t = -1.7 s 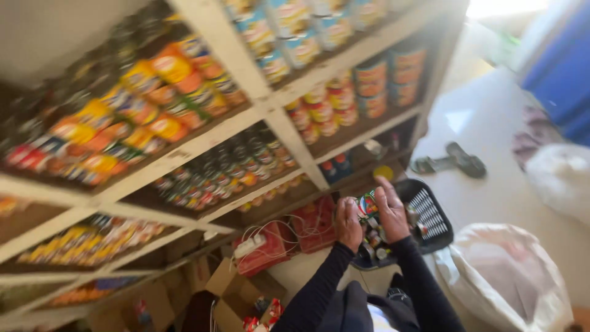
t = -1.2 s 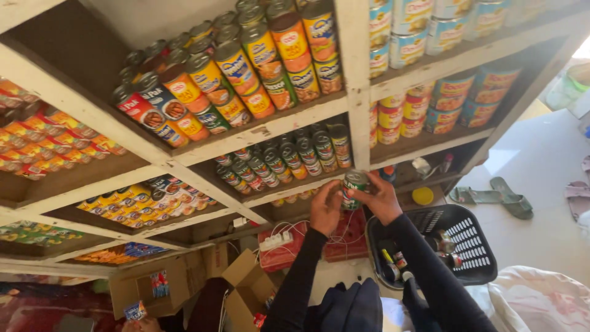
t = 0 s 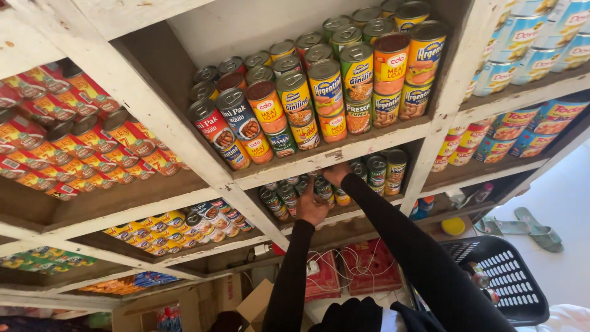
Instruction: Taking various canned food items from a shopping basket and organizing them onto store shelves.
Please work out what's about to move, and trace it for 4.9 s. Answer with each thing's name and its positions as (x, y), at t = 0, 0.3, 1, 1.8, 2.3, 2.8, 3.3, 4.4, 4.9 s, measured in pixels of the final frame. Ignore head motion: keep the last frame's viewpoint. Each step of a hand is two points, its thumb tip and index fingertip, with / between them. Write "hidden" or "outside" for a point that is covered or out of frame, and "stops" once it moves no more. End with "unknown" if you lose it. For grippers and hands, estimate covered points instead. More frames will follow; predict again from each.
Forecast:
left hand: (327, 204)/(309, 174) (327, 202)/(304, 175) (326, 202)/(308, 177) (301, 183)/(286, 184) (303, 182)/(291, 190) (301, 182)/(289, 185) (302, 181)/(293, 190) (436, 306)/(432, 297) (450, 290)/(461, 277)
right hand: (315, 169)/(316, 158) (318, 171)/(318, 162) (321, 172)/(319, 165) (313, 176)/(316, 165) (315, 176)/(316, 168) (314, 178)/(314, 170) (310, 180)/(310, 167) (457, 304)/(454, 301) (477, 303)/(460, 294)

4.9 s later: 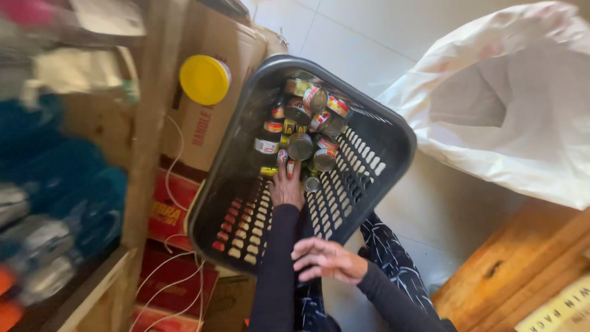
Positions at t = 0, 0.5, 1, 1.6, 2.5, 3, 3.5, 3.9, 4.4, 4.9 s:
green Uni-Pak can: hidden hidden hidden hidden (301, 207) outside hidden hidden hidden hidden
left hand: (302, 186)/(297, 159) (293, 142)/(297, 131) (320, 141)/(319, 132) (323, 129)/(312, 120) (301, 213)/(297, 193) outside unknown
right hand: (320, 258)/(297, 248) (317, 223)/(300, 215) (326, 188)/(320, 182) (332, 192)/(328, 186) (327, 227)/(328, 219) outside unknown

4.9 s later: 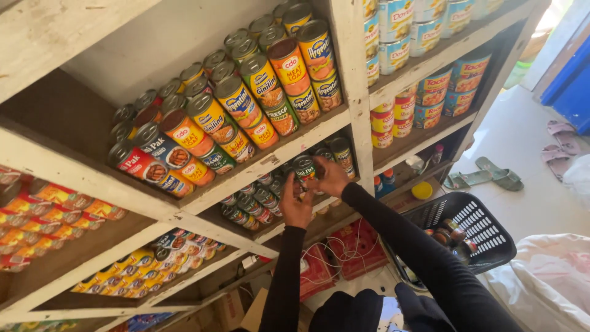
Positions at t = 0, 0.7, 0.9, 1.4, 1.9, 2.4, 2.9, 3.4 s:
green Uni-Pak can: (305, 173) (293, 173) hidden hidden hidden hidden hidden hidden
left hand: (312, 191)/(293, 172) (289, 194)/(284, 176) (291, 194)/(283, 173) (289, 195)/(282, 174) (287, 196)/(281, 175) (292, 199)/(282, 182) (376, 252)/(374, 240) (404, 288)/(401, 276)
right hand: (306, 186)/(312, 159) (289, 173)/(291, 163) (289, 173)/(290, 163) (285, 174)/(287, 159) (284, 176)/(285, 167) (291, 181)/(292, 158) (367, 233)/(371, 224) (418, 287)/(420, 286)

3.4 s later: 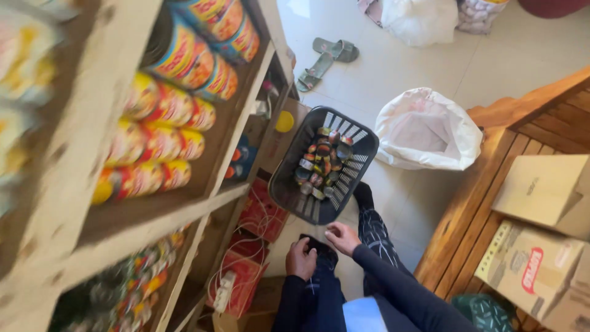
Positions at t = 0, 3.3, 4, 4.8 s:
green Uni-Pak can: hidden hidden (338, 183) (259, 271)
left hand: (314, 249)/(306, 238) (320, 142)/(309, 136) (343, 183)/(328, 170) (231, 289)/(230, 268)
right hand: (326, 233)/(328, 227) (326, 189)/(320, 188) (340, 180)/(333, 178) (263, 276)/(234, 236)

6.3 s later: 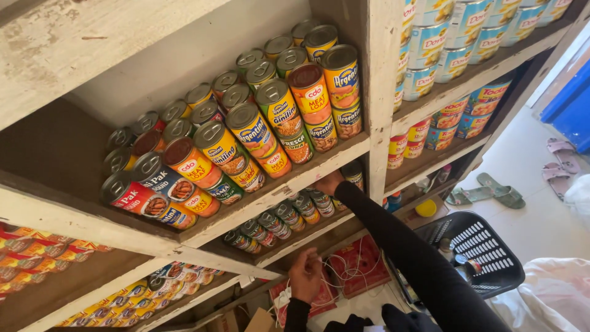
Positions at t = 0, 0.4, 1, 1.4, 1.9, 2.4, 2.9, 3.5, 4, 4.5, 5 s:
left hand: (318, 259)/(315, 249) (317, 254)/(313, 243) (288, 201)/(284, 196) (286, 199)/(280, 191) (284, 201)/(279, 192) (326, 228)/(310, 211) (400, 296)/(406, 276) (401, 294)/(396, 286) (413, 280)/(402, 270) (417, 273)/(406, 268) (427, 286)/(420, 281)
right hand: (308, 183)/(309, 173) (303, 188)/(304, 176) (303, 188)/(304, 175) (304, 190)/(304, 179) (304, 190)/(304, 180) (342, 216)/(340, 188) (401, 291)/(397, 282) (449, 292)/(439, 290) (452, 278)/(447, 280) (439, 266)/(442, 257) (453, 254)/(453, 252)

